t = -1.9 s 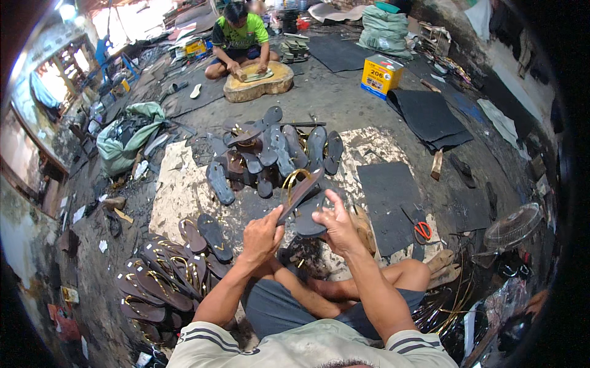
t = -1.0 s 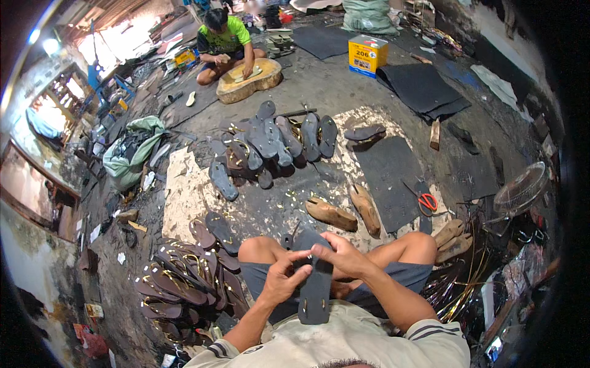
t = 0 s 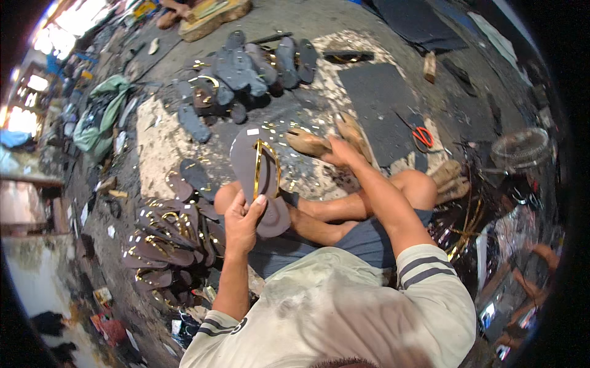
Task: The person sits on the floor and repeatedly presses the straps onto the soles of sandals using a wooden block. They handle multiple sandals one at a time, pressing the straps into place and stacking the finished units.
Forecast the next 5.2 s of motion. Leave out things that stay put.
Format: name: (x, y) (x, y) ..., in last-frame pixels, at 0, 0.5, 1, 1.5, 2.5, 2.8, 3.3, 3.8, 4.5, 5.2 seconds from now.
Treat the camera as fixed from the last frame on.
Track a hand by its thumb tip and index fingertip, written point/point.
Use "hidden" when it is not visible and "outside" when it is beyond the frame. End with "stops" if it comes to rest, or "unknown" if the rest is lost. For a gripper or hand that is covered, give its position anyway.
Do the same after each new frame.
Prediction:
wooden shoe last: (310, 144) (270, 192) (250, 195) (245, 211) (288, 262) (294, 262) (280, 264) (244, 260) hidden hidden
brown sandal with gold straps: (259, 181) (216, 152) (208, 175) (241, 208) (270, 251) (273, 254) (262, 252) (263, 228) (238, 171) (246, 171)
left hand: (261, 200)/(260, 185) (222, 176)/(225, 169) (169, 158)/(190, 127) (256, 217)/(220, 185) (255, 271)/(253, 231) (255, 261)/(291, 252) (258, 287)/(268, 285) (237, 271)/(225, 224) (254, 211)/(223, 177) (274, 225)/(220, 183)
right hand: (323, 150)/(328, 136) (301, 209)/(299, 180) (277, 233)/(287, 192) (280, 256)/(277, 211) (300, 178)/(268, 199) (302, 176)/(269, 198) (278, 185)/(260, 202) (292, 195)/(270, 184) (278, 224)/(276, 184) (274, 203)/(270, 188)

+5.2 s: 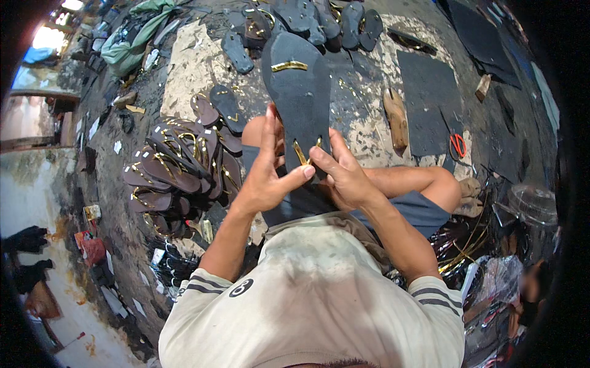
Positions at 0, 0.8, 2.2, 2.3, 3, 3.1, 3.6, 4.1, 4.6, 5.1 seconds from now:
wooden shoe last: hidden (303, 110) (363, 116) stops
wooden shoe last: (395, 121) (395, 121) (395, 121) (395, 121) (395, 121) (395, 121) (395, 121) (394, 114) (311, 129) (294, 129)
brown sandal with gold straps: (298, 103) (182, 104) hidden hidden hidden hidden hidden hidden hidden hidden
brown sandal with gold straps: hidden hidden (321, 135) (322, 141) (323, 194) (323, 196) (332, 158) (291, 108) (270, 70) (257, 79)
left hand: (310, 167)/(266, 106) (181, 101)/(184, 102) (316, 116)/(298, 83) (319, 124)/(307, 94) (327, 190)/(326, 174) (324, 191)/(320, 178) (336, 180)/(316, 131) (291, 125)/(289, 111) (269, 107)/(269, 89) (188, 50)/(223, 20)
right hand: (318, 145)/(312, 131) (318, 122)/(324, 108) (341, 134)/(349, 114) (334, 146)/(340, 125) (334, 178)/(330, 163) (334, 180)/(328, 165) (345, 151)/(343, 141) (392, 124)/(403, 116) (326, 172)/(336, 136) (310, 185)/(332, 143)

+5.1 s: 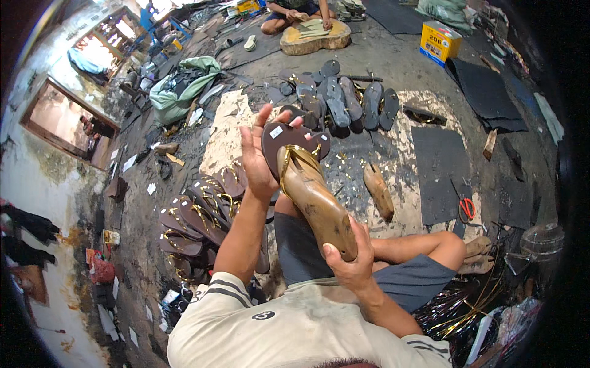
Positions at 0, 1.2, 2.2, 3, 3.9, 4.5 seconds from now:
wooden shoe last: (318, 202) (311, 266) (329, 277) (301, 219) (317, 202) (324, 194)
brown sandal with gold straps: (293, 161) (330, 253) (313, 264) (328, 201) (330, 193) (231, 172)
left hand: (243, 130)/(270, 110) (293, 271)/(291, 246) (298, 279)/(323, 283) (282, 233)/(289, 180) (330, 233)/(318, 199) (225, 162)/(236, 164)
right hand: (328, 247)/(347, 214) (350, 270)/(335, 286) (356, 216)/(328, 223) (357, 245)/(313, 246) (343, 223)/(345, 209) (341, 208)/(345, 199)

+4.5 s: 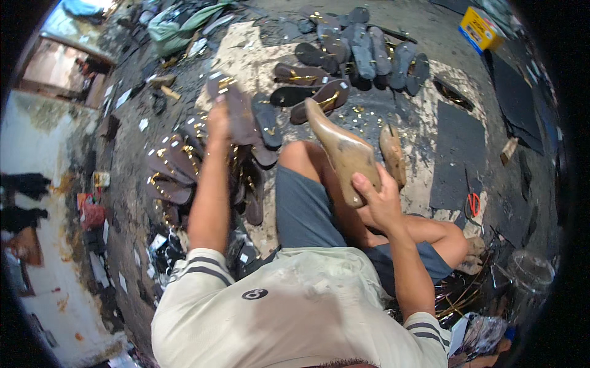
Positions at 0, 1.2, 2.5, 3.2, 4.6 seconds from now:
wooden shoe last: (345, 155) (438, 174) (412, 142) (353, 163) (340, 234)
brown sandal with gold straps: (323, 99) (371, 203) (334, 136) (321, 117) (360, 226)
left hand: (227, 97)/(240, 99) (367, 189)/(376, 161) (322, 147)/(321, 133) (271, 69)/(308, 52) (320, 259)/(305, 198)
right hand: (361, 175)/(364, 163) (381, 212)/(368, 195) (415, 160)/(412, 152) (348, 214)/(380, 182) (367, 266)/(357, 277)

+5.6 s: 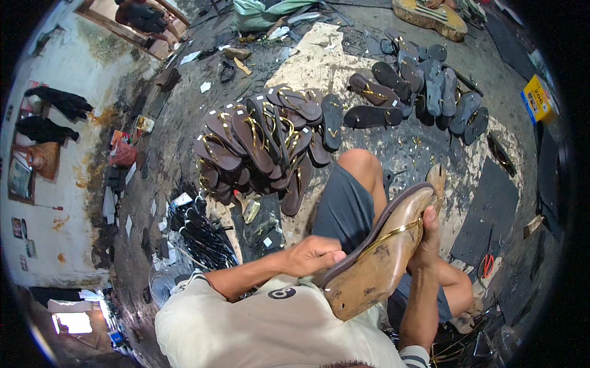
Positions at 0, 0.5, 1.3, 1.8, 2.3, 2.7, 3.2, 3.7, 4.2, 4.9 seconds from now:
wooden shoe last: (436, 181) (436, 181) (436, 181) (436, 181) (436, 181) (436, 181) (436, 181) (436, 181) (437, 196) (415, 185)
wooden shoe last: (378, 260) (384, 198) (388, 170) (389, 155) (461, 202) (458, 216) stops
brown sandal with gold straps: (373, 237) (414, 190) (410, 171) (366, 117) hidden hidden hidden hidden hidden hidden
brown sandal with gold straps: (372, 117) (372, 117) (372, 117) (371, 116) (370, 116) (397, 111) (395, 227) (373, 242) (386, 180) (392, 143)
left hand: (342, 253)/(351, 248) (374, 219)/(375, 142) (393, 215)/(395, 177) (357, 107)/(380, 114) (353, 106)/(350, 95) (410, 119)/(415, 111) (410, 220)/(425, 203) (398, 223)/(407, 203) (390, 204)/(399, 184) (396, 176)/(398, 154)
right hand: (427, 207)/(406, 202) (409, 239)/(376, 223) (396, 216)/(410, 198) (387, 182)/(395, 167) (462, 212)/(463, 218) (449, 177)/(460, 164) (436, 221)/(436, 210) (405, 235)/(410, 223) (446, 189)/(455, 185) (410, 224)/(433, 205)

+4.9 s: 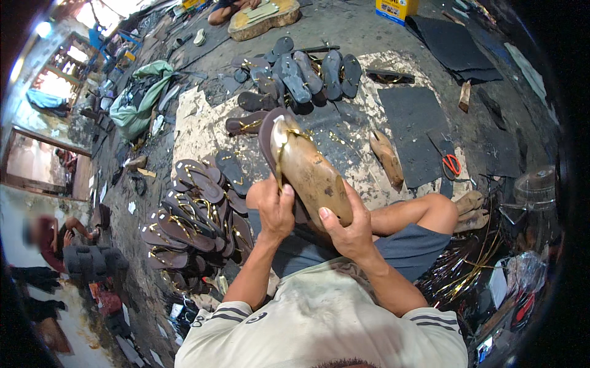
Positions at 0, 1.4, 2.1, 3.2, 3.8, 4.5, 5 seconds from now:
wooden shoe last: (312, 177) (293, 255) (313, 256) (286, 199) (283, 189) (280, 181) (344, 160)
brown sandal with gold straps: (279, 156) (311, 235) (294, 237) (304, 173) (303, 165) (201, 172) hidden
left hand: (287, 185)/(279, 166) (278, 277)/(269, 240) (280, 262)/(306, 257) (263, 201)/(289, 157) (314, 215)/(286, 171) (188, 178)/(193, 172) (255, 129)/(248, 121)
right hand: (324, 212)/(336, 180) (338, 261)/(339, 273) (329, 192)/(304, 204) (339, 224)/(303, 204) (321, 204)/(324, 179) (297, 197)/(299, 181) (355, 171)/(358, 160)

